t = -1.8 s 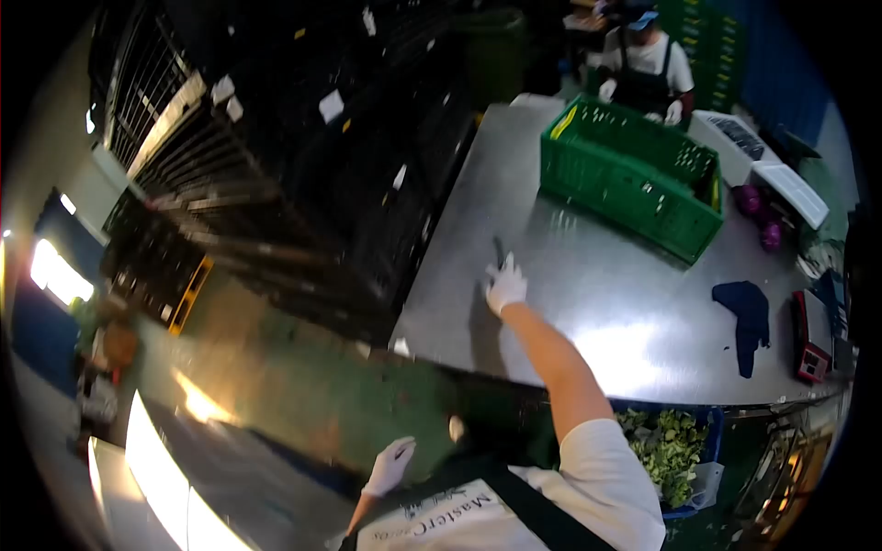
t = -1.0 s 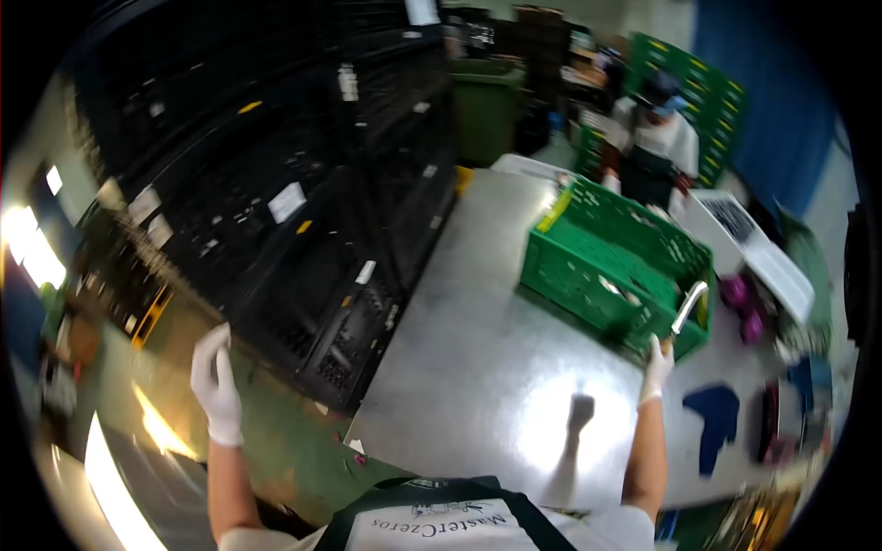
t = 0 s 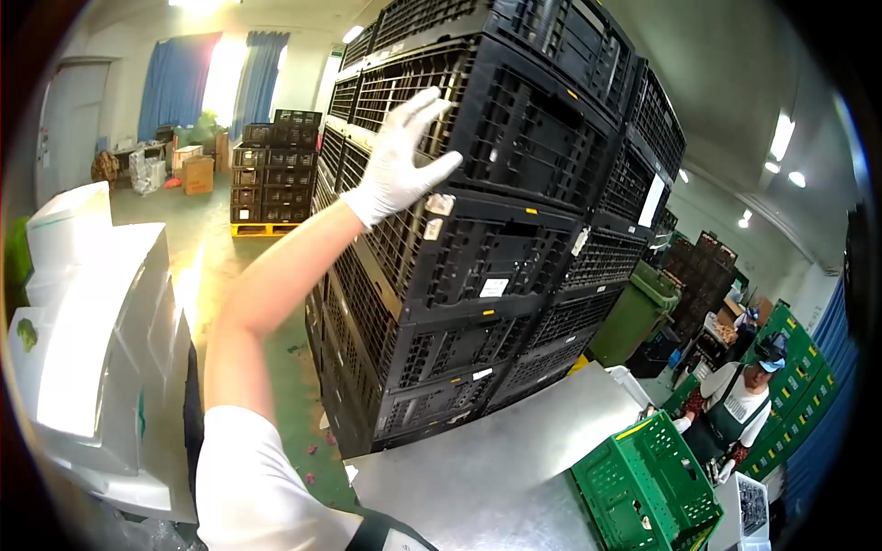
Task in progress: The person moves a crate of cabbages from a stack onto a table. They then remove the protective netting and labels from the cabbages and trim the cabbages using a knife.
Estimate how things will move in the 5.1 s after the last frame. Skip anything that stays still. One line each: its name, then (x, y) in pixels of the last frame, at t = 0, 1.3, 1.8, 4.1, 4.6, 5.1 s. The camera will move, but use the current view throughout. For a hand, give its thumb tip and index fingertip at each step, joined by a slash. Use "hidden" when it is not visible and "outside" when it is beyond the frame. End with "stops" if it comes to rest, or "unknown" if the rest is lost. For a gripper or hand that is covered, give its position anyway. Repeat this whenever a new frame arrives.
black plastic crate of cabbages: (531, 30) outside (479, 13) hidden hidden hidden

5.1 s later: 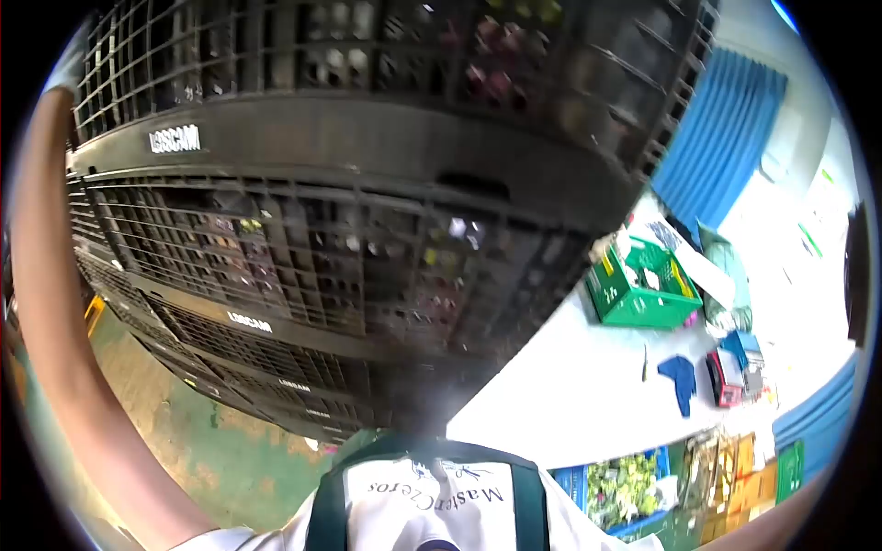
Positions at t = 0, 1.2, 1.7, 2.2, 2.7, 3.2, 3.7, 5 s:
black plastic crate of cabbages: hidden hidden hidden (638, 412) (578, 394) (561, 373) (485, 298) (485, 298)
red cabbage: hidden hidden hidden hidden (603, 393) (582, 366) (529, 293) (523, 299)
white foam netting with plastic wrap: hidden hidden hidden hidden (603, 393) (582, 366) (529, 293) (523, 299)

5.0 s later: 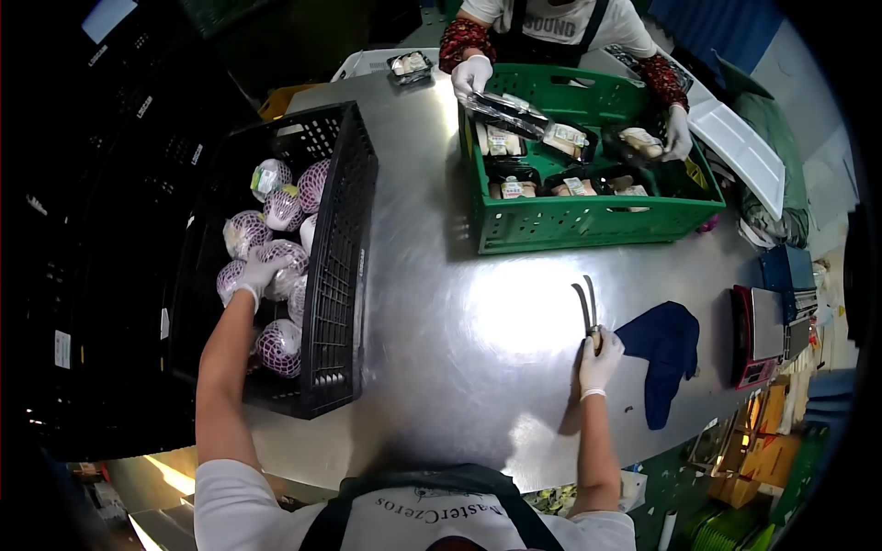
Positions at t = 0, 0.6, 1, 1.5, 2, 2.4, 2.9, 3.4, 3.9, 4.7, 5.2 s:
curved knife with wooden handle: (593, 311) (639, 333) (634, 349) stops
red cabbage: (281, 269) (223, 279) (466, 435) (479, 426) (478, 421) (477, 423) (473, 421) (439, 423) stops
white foam netting with plastic wrap: (281, 269) (220, 276) (465, 432) (479, 425) (478, 420) (476, 421) (473, 419) (436, 419) (439, 417) (449, 412) (447, 416)
yellow-green label: hidden (262, 283) (496, 435) hidden hidden hidden hidden (457, 416) (454, 418) (446, 413) (443, 414)
left hand: (289, 258)/(269, 246) (192, 288)/(200, 251) (461, 424)/(449, 395) (471, 407)/(449, 356) (418, 115)/(401, 94) (428, 167)/(406, 139) (462, 432)/(457, 398) (426, 435)/(408, 399) (437, 436)/(412, 391) (449, 435)/(438, 391) (447, 437)/(440, 392)
right hand: (592, 342)/(603, 330) (632, 359)/(649, 347) (492, 435)/(510, 392) (505, 418)/(516, 392) (508, 413)/(512, 391) (505, 414)/(512, 389) (507, 398)/(508, 385) (466, 423)/(483, 398) (468, 428)/(481, 406) (464, 424)/(469, 419) (461, 428)/(466, 423)

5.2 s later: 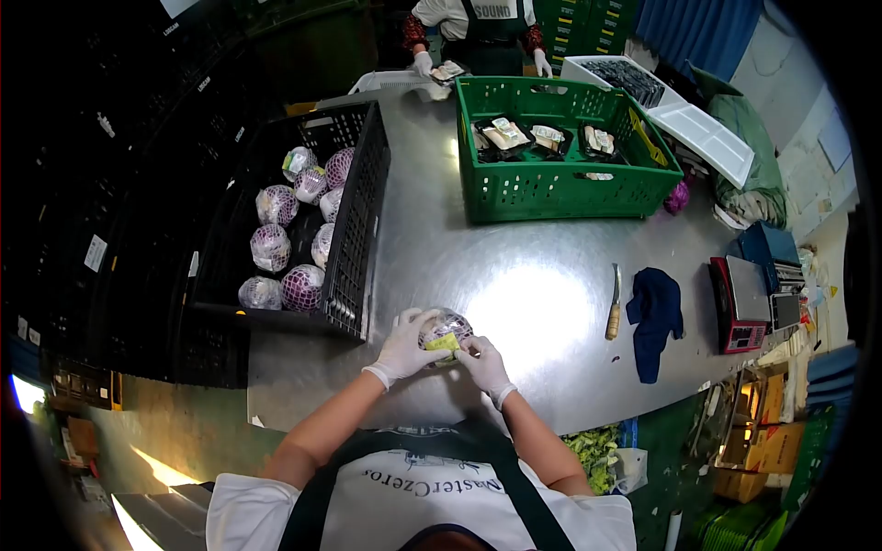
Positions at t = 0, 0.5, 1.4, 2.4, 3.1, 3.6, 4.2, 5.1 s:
red cabbage: (442, 337) (435, 334) (437, 338) (446, 365) (426, 348) (423, 338) (418, 342) (411, 327)
white foam netting with plastic wrap: (445, 331) (439, 328) (437, 338) (451, 364) (433, 347) (429, 340) (425, 355) (443, 347)
yellow-green label: (441, 343) (438, 329) (437, 335) (430, 365) (521, 351) (489, 369) stops
left hand: (444, 354)/(439, 310) (447, 346)/(447, 304) (437, 302)/(437, 304) (437, 328)/(436, 322) (434, 365)/(420, 320) (414, 334)/(406, 312) (394, 355)/(391, 350) (416, 331)/(398, 303)
right hand: (458, 353)/(462, 351) (455, 338)/(461, 341) (443, 339)/(448, 342) (453, 350)/(458, 352) (581, 338)/(572, 337) (558, 352)/(577, 336) (442, 323)/(447, 324) (479, 325)/(472, 328)

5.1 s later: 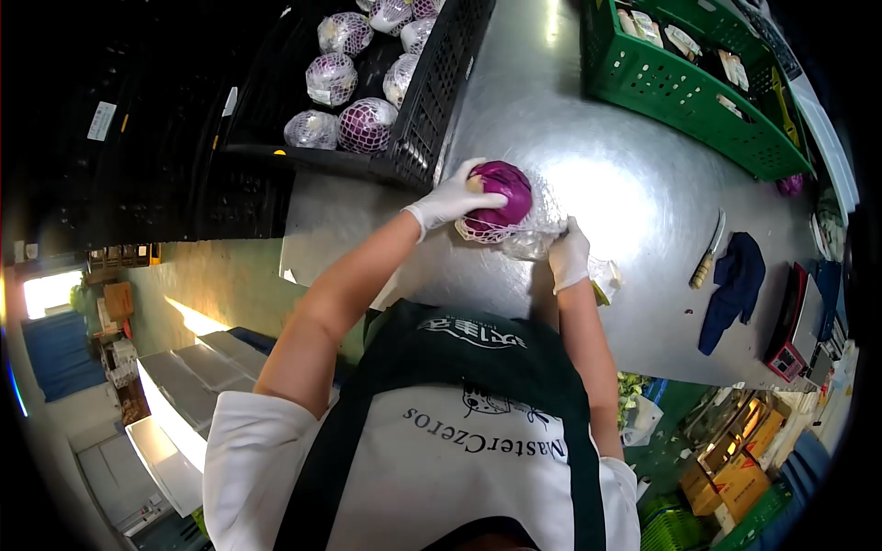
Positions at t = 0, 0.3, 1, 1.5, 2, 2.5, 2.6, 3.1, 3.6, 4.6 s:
curved knife with wooden handle: (710, 251) (710, 251) (710, 251) (710, 251) (710, 251) (693, 249) (674, 248) (624, 223) (617, 225) (618, 245)
red cabbage: (498, 196) (486, 190) (503, 204) (510, 220) (569, 228) (586, 227) (588, 228) (587, 229) (585, 227) (569, 232)
white foam netting with plastic wrap: (521, 226) (554, 267) (633, 401) stops
yellow-green label: (601, 291) (638, 311) hidden hidden hidden hidden hidden hidden hidden hidden
left hand: (504, 203)/(486, 162) (455, 169)/(488, 178) (463, 183)/(505, 200) (476, 184)/(521, 198) (550, 254)/(564, 195) (582, 260)/(583, 191) (582, 259)/(587, 191) (577, 256)/(590, 190) (574, 256)/(589, 189) (546, 259)/(574, 195)
right hand: (571, 214)/(562, 215) (611, 288)/(610, 277) (653, 334)/(667, 326) (562, 253)/(577, 224) (632, 238)/(636, 225) (681, 261)/(689, 254) (664, 262)/(670, 254) (612, 246)/(614, 232) (606, 248)/(612, 235) (611, 277)/(633, 262)

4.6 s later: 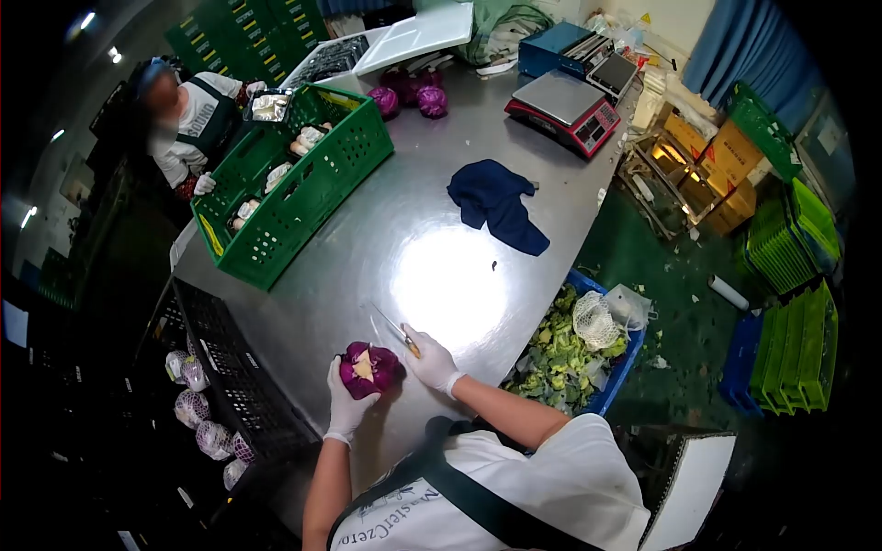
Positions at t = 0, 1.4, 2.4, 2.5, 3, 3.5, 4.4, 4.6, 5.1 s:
curved knife with wooden handle: (395, 332) (428, 327) stops
clear plastic bag of labels: hidden hidden (601, 31) (601, 31) (601, 31) (599, 25) outside outside (520, 18)
left hand: (377, 396)/(337, 358) (569, 485)/(569, 468) (721, 215)/(714, 210) (723, 190)/(717, 186) (678, 119)/(670, 120) (648, 70)/(639, 72) (645, 65)/(634, 67) (654, 79)/(641, 81) (675, 144)/(664, 152)
right hand: (406, 353)/(405, 328) (621, 495)/(620, 482) (748, 249)/(744, 247) (748, 228)/(744, 228) (686, 77)/(682, 75) (623, 22)/(619, 18) outside outside outside

